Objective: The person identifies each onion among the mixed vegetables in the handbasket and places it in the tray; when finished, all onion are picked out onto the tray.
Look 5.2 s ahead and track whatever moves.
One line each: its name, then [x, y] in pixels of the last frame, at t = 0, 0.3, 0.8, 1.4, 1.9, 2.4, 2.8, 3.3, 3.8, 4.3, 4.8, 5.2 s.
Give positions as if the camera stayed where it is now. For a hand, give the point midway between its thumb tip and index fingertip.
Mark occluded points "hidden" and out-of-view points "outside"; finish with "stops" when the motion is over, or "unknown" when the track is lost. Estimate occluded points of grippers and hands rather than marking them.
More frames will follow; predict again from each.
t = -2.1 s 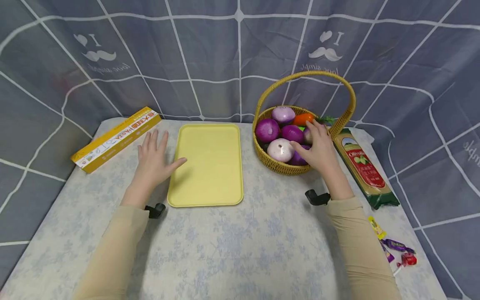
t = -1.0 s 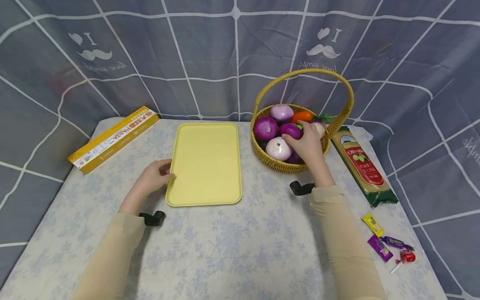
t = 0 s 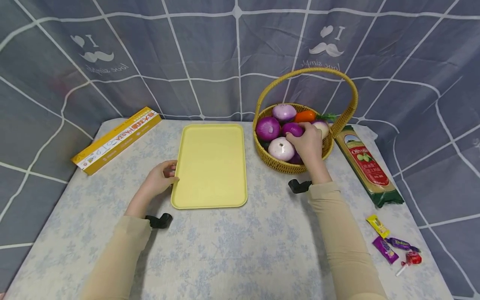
small purple onion: [293, 130] [294, 129] [295, 126] [235, 137] [209, 141] [203, 142] [200, 146] stops
right hand: [291, 128] [293, 127] [298, 124] [238, 135] [209, 138] [202, 141] [203, 143] [221, 141] [273, 131] [288, 135] [284, 143] [280, 146]

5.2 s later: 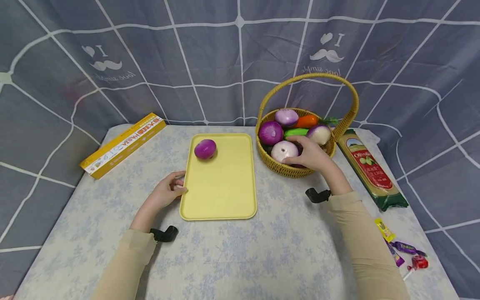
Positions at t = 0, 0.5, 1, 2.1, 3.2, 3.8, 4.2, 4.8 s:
pale whitish onion: [284, 152] [284, 152] [284, 153] [256, 148] [230, 151] [228, 149] [228, 142] [228, 142]
right hand: [283, 149] [282, 150] [282, 151] [257, 146] [231, 146] [231, 146] [235, 143] [280, 135]

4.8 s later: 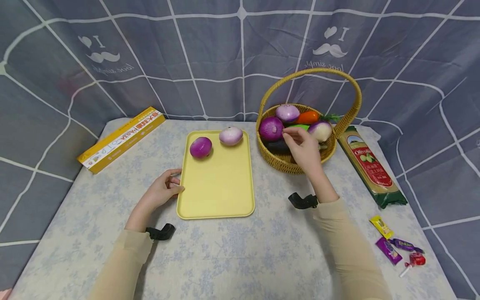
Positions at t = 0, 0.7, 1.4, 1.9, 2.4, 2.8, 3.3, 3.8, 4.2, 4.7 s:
large violet onion: [305, 154] [305, 154] [304, 154] [304, 151] [287, 147] [258, 156] [230, 165] [214, 166] [208, 169] [204, 169]
right hand: [281, 132] [304, 142] [300, 151] [301, 147] [287, 144] [258, 153] [229, 160] [212, 161] [205, 164] [206, 165]

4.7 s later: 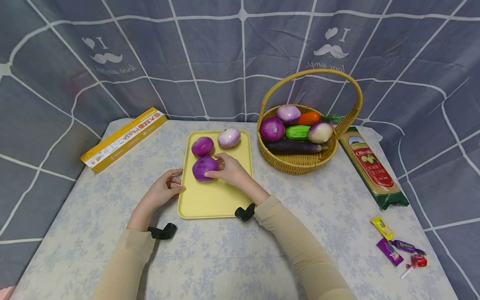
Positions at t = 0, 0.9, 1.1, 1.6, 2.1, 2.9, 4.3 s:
round magenta onion: [272, 130] [272, 130] [272, 130] [272, 130] [272, 129] [272, 130] [240, 154]
right hand: [207, 165] [269, 131] [279, 129] [279, 127] [275, 127] [274, 127] [240, 151]

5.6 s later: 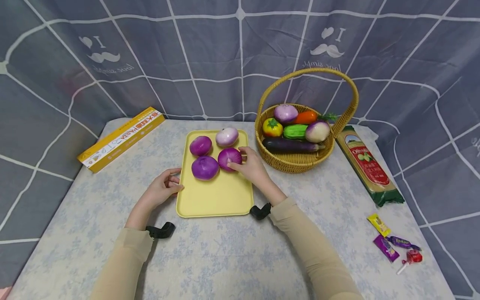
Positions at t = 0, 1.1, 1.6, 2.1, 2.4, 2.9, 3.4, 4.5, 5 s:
cream and purple onion: [317, 132] [317, 132] [317, 132] [315, 131] [312, 131] [312, 133] [310, 132] [224, 183] [214, 188]
right hand: [231, 156] [302, 134] [319, 130] [311, 129] [309, 129] [310, 131] [308, 130] [220, 182] [209, 188]

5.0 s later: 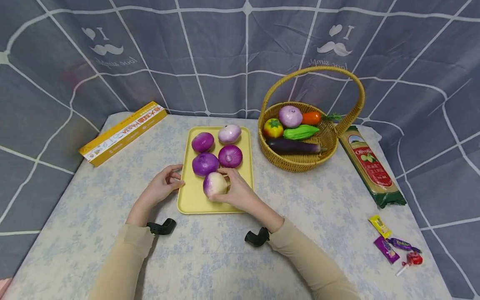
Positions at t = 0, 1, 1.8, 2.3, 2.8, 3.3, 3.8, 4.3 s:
cream and purple onion: [215, 185] [202, 191] stops
right hand: [210, 185] [204, 191] [251, 145] [292, 119] stops

